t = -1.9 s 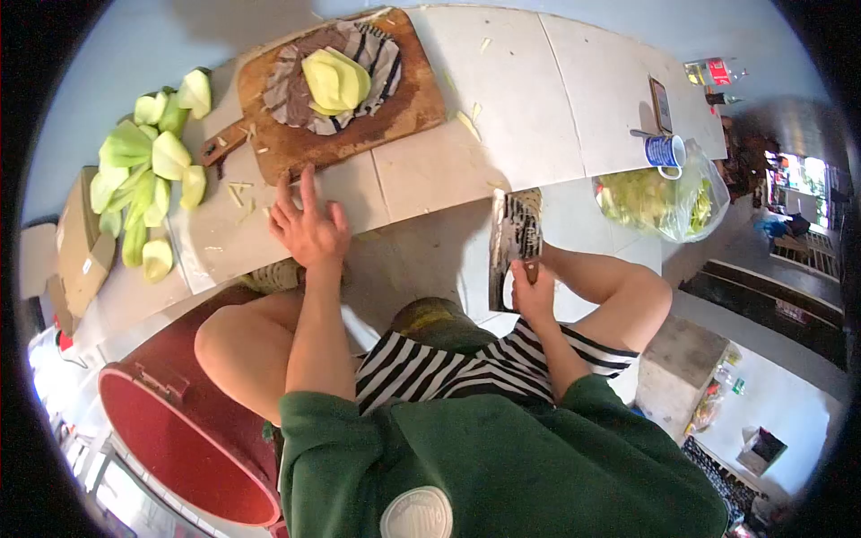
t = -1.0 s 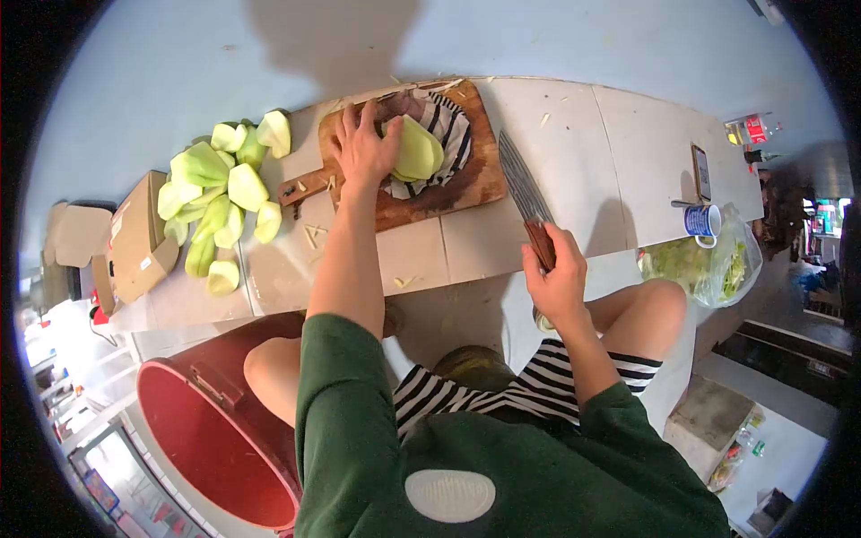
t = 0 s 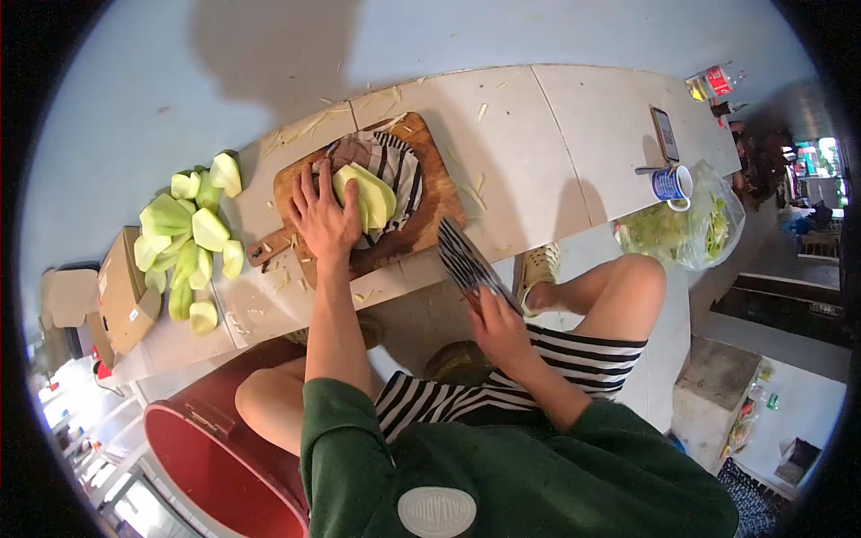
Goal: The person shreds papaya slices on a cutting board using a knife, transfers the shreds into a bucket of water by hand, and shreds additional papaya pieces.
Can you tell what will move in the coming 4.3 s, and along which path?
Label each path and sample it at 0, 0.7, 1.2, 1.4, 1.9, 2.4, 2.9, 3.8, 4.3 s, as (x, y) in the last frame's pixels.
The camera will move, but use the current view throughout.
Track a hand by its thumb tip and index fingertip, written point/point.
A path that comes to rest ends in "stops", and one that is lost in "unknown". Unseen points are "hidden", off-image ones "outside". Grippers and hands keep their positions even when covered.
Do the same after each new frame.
cleaver with wooden handle: (471, 265) (449, 194) (496, 259) (496, 246) (472, 233) (409, 237) (390, 234) (386, 242) (382, 247)
wooden cutting board: (370, 199) (361, 204) (369, 201) (369, 200) (395, 252) (387, 249) stops
striped cloth: (373, 184) (369, 184) (379, 185) (379, 186) (402, 238) (388, 231) stops
stack of green papaya slices: (367, 196) (367, 195) (366, 199) (369, 203) (395, 260) (391, 250) (388, 241) stops
left hand: (353, 182)/(323, 161) (351, 180)/(322, 161) (349, 148)/(324, 133) (362, 142)/(338, 135) (392, 189)/(373, 175) (391, 287)/(388, 260) (395, 271)/(399, 255) (400, 276)/(402, 257) (394, 271)/(399, 255)
right hand: (471, 313)/(483, 287) (471, 194)/(465, 215) (525, 277)/(518, 294) (525, 265)/(517, 281) (498, 260)/(498, 271) (430, 266)/(441, 251) (433, 274)/(441, 259) stops

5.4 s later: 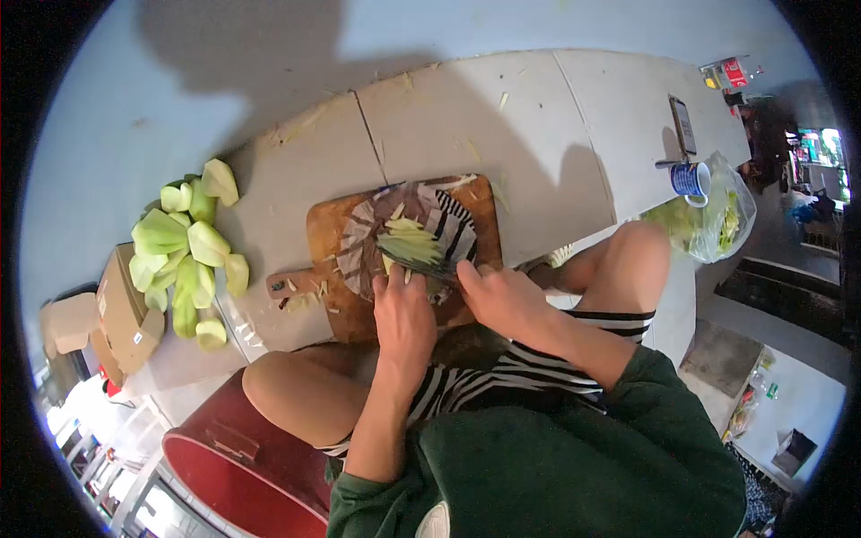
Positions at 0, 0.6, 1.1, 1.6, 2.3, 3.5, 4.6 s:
cleaver with wooden handle: (420, 261) (418, 274) (419, 274) (419, 277) (409, 284) (411, 276) (416, 300)
right hand: (471, 288)/(472, 275) (470, 300)/(471, 287) (473, 300)/(473, 289) (468, 301)/(469, 290) (465, 319)/(470, 305) (463, 306)/(461, 290) (472, 330)/(473, 311)

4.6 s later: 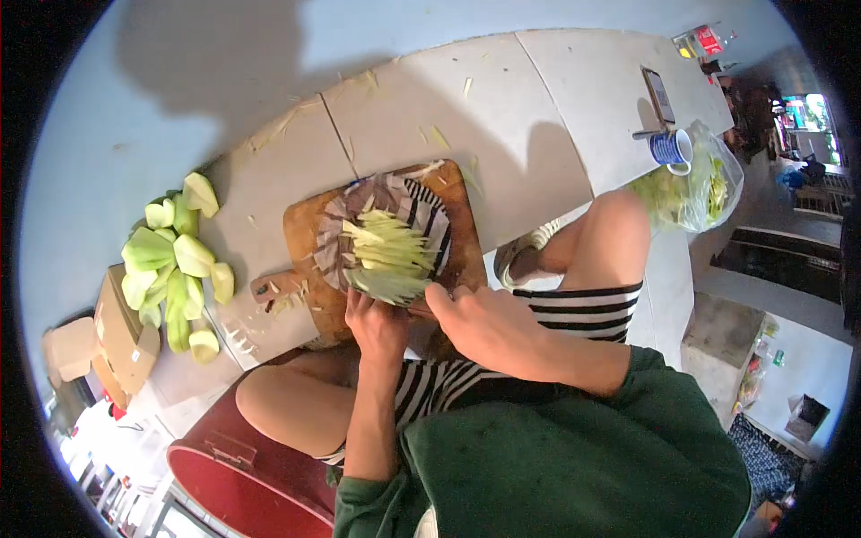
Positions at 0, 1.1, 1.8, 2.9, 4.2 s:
left hand: (394, 294)/(396, 280) (393, 302)/(393, 281) (392, 296)/(387, 280) (386, 301)/(387, 288) (375, 314)/(371, 310)
right hand: (448, 313)/(448, 294) (442, 305)/(441, 288) (435, 307)/(433, 287) (435, 318)/(438, 299) (427, 328)/(436, 312)

